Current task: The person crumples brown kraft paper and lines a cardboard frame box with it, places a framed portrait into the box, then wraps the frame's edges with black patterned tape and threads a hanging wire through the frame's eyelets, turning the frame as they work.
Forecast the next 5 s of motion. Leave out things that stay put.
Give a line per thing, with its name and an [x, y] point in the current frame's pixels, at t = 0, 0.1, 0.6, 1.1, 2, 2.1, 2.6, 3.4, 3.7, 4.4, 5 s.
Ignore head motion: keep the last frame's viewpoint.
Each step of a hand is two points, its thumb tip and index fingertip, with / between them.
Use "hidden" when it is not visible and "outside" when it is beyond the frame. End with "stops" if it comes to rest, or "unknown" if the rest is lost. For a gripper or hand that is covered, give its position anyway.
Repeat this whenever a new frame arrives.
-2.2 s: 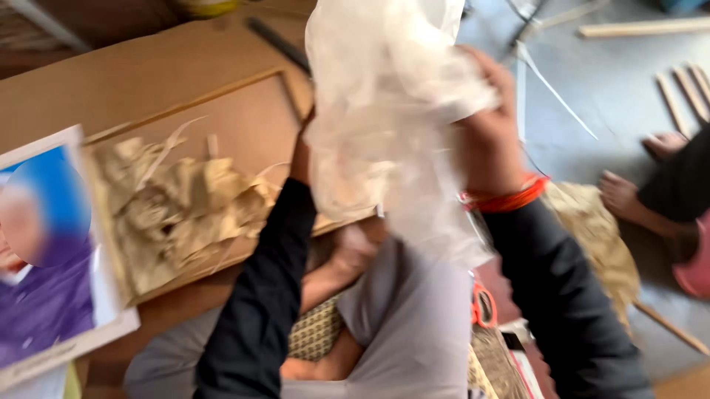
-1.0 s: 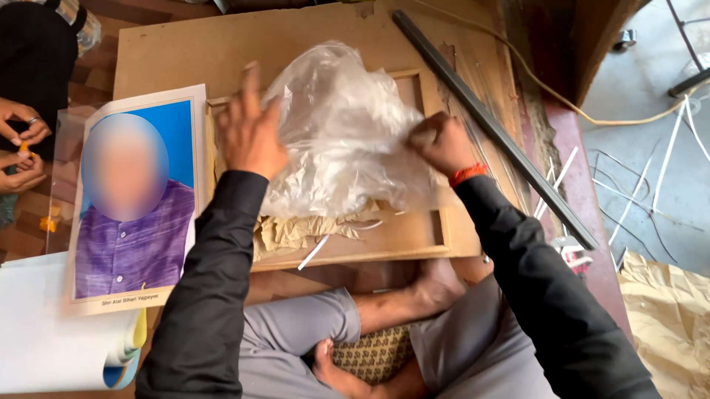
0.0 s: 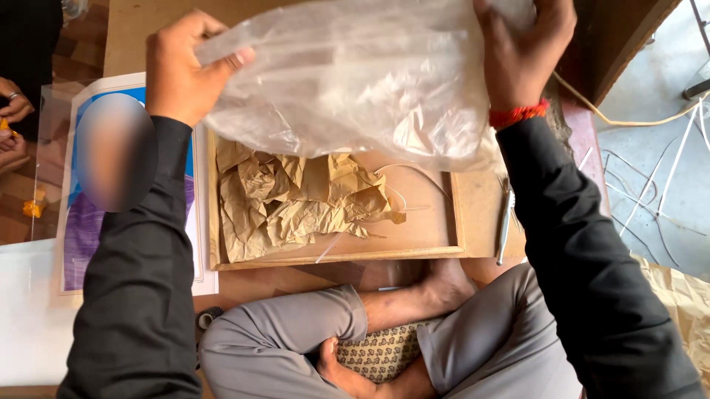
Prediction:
clear plastic bag: [355, 83] [362, 99] [340, 138] [340, 133] [350, 130] [349, 129] [345, 130] [354, 126] stops
large brown kraft paper sheet: [677, 310] [677, 310] [677, 310] [677, 310] [677, 310] [677, 310] [677, 310] [677, 310] [677, 310] outside outside
left hand: [251, 62]/[229, 37] [263, 93]/[240, 49] [326, 156]/[307, 118] [325, 144]/[300, 101] [361, 188]/[342, 126] [360, 185]/[335, 122] [333, 153]/[325, 133] [319, 147]/[293, 104] [374, 205]/[364, 155] [563, 318]/[553, 265] [606, 350]/[603, 309]
right hand: [480, 19]/[511, 8] [461, 52]/[484, 25] [380, 141]/[394, 105] [398, 112]/[397, 86] [346, 162]/[342, 111] [345, 158]/[337, 114] [381, 129]/[390, 96] [437, 169]/[445, 133] [580, 324]/[604, 305] [705, 368]/[701, 352] [670, 285]/[670, 286]

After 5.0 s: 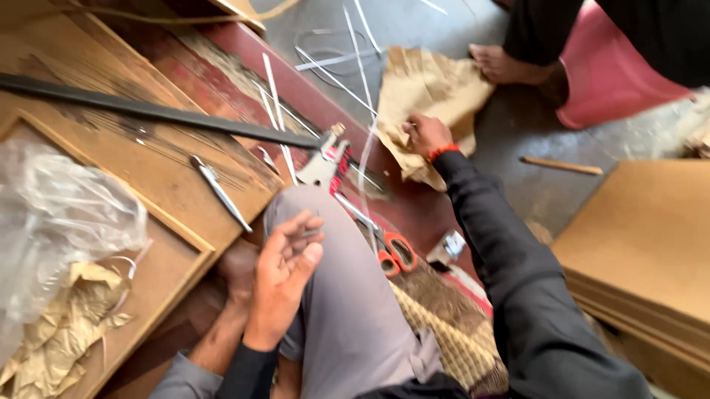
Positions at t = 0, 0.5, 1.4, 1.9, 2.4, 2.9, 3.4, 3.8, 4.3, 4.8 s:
large brown kraft paper sheet: [430, 105] [422, 153] [373, 312] [321, 300] [319, 284] [317, 265] stops
torn wad of brown kraft paper: hidden hidden [379, 195] [126, 171] [265, 244] [151, 265] [118, 292] [190, 356] [90, 260] [105, 269]
left hand: [318, 247]/[309, 211] [432, 253]/[421, 189] [370, 215]/[350, 186] [216, 181]/[210, 169] [231, 260]/[214, 231] [135, 328]/[122, 298] [101, 308]/[79, 294] outside/[15, 333] [90, 308]/[43, 299] [123, 294]/[98, 287]
right hand: [392, 120]/[398, 119] [453, 198]/[452, 188] [384, 206]/[369, 177] [380, 252]/[359, 238] [255, 212]/[232, 187] [165, 262]/[152, 229] [164, 291]/[126, 272] [217, 329]/[192, 331] [135, 257]/[103, 232] [126, 261]/[110, 257]

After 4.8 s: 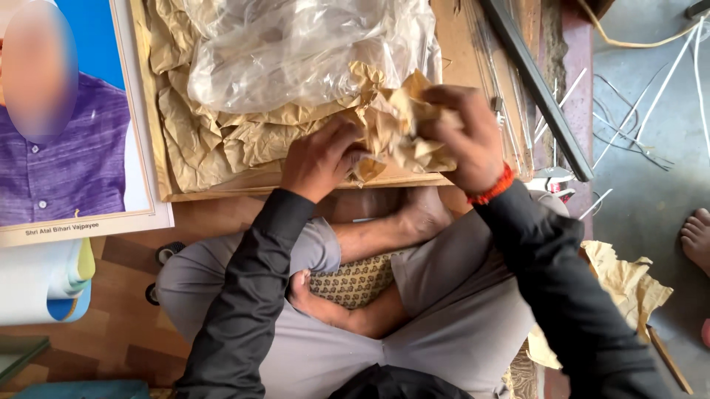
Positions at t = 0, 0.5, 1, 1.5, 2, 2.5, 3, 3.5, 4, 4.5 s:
portrait print with clear cover sheet: [64, 113] [64, 113] [64, 113] [64, 113] [64, 113] [69, 114] [74, 115] [55, 112] [146, 12] [300, 54]
torn wad of brown kraft paper: [397, 127] [378, 129] [375, 122] [386, 111] [380, 113] [342, 121] [342, 121] [342, 121] [342, 121] hidden
left hand: [359, 150]/[356, 129] [346, 165]/[352, 153] [376, 154]/[361, 101] [382, 169]/[373, 101] [389, 157]/[374, 100] [335, 179]/[285, 123] [139, 213]/[148, 203] [69, 230]/[73, 223] [63, 175]/[65, 161] [152, 115]/[175, 99]
right hand: [419, 138]/[430, 127] [400, 157]/[382, 136] [380, 140]/[382, 94] [384, 125]/[408, 74] [383, 115]/[412, 67] [403, 119]/[437, 60] [150, 120]/[132, 87] outside outside [432, 149]/[436, 141]

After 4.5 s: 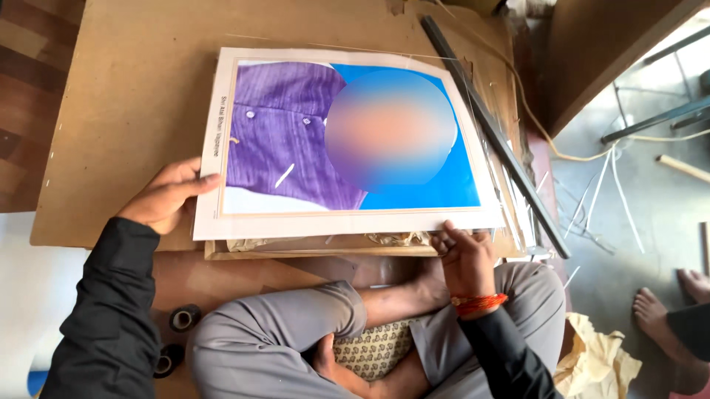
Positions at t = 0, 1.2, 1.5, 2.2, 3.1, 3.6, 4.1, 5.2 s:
portrait print with clear cover sheet: [346, 142] [343, 155] [350, 157] [346, 153] [342, 156] [355, 157] [351, 153] [337, 154]
left hand: [220, 179]/[237, 167] [218, 198]/[209, 164] [216, 200]/[209, 170] [214, 205]/[203, 184] [238, 262]/[220, 227] [239, 259]/[198, 214] [238, 257]/[203, 220] [240, 260]/[211, 223]
right hand: [453, 226]/[456, 220] [464, 244]/[461, 233] [468, 241]/[466, 231] [466, 239]/[466, 229] [459, 252]/[457, 228] [462, 184]/[468, 158] [456, 155]/[456, 136] [456, 161]/[461, 143]

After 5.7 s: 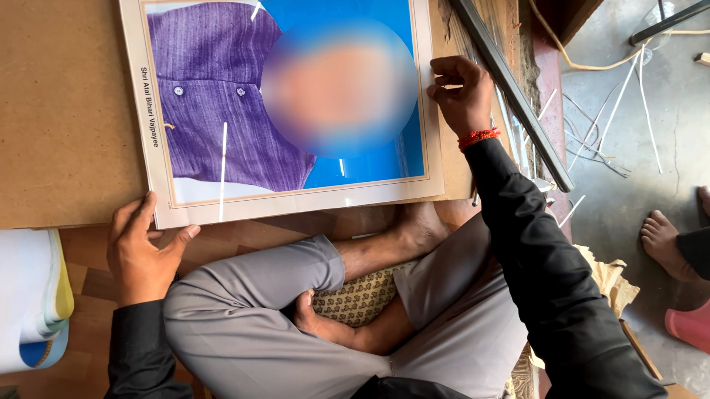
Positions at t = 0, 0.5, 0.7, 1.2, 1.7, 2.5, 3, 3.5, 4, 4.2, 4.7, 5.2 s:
portrait print with clear cover sheet: [283, 94] [302, 99] [307, 101] [299, 100] [289, 95] [293, 100] [299, 95] [296, 95] [287, 96] [286, 96] [298, 92] [304, 101]
left hand: [196, 226]/[154, 191] [195, 224]/[148, 192] [196, 223]/[149, 191] [196, 225]/[160, 202] [194, 226]/[164, 203] [208, 132]/[165, 91] [212, 120]/[174, 79] [200, 121]/[165, 88] [201, 122]/[173, 90] [198, 118]/[174, 94] [180, 94]/[130, 46] [152, 86]/[120, 53]
right hand: [431, 89]/[433, 66] [437, 83]/[437, 62] [436, 79]/[440, 57] [407, 107]/[412, 78] [378, 112]/[365, 73] [309, 147]/[300, 67] [404, 46]/outside [403, 50]/[398, 8] [404, 51]/[402, 6] [402, 45]/outside [402, 40]/outside [408, 44]/[417, 8]

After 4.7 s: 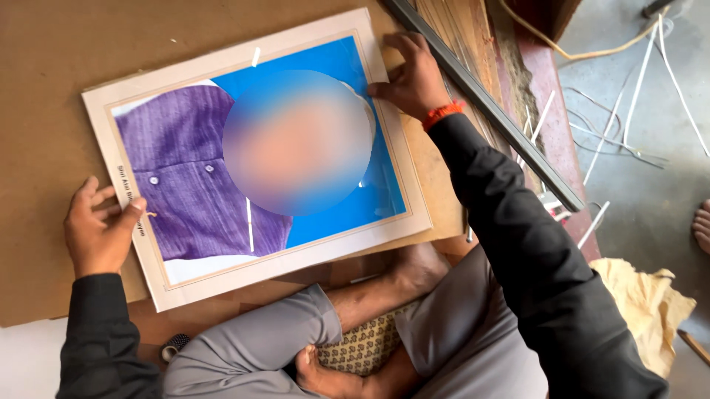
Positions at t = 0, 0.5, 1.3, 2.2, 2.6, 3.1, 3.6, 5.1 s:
portrait print with clear cover sheet: [261, 161] [276, 160] [273, 155] [261, 166] [261, 167] [256, 175] [247, 176] [249, 176]
left hand: [150, 187]/[98, 154] [131, 178]/[98, 154] [141, 189]/[98, 160] [183, 305]/[163, 282] [168, 295]/[146, 270] [146, 278]/[127, 249] [139, 158]/[116, 143] [136, 163]/[109, 142]
right hand: [359, 86]/[376, 26] [374, 81]/[376, 44] [370, 76]/[373, 33] [419, 239]/[411, 219] [407, 264]/[402, 244] [394, 299]/[394, 281] [398, 108]/[400, 84] [394, 127]/[399, 101]

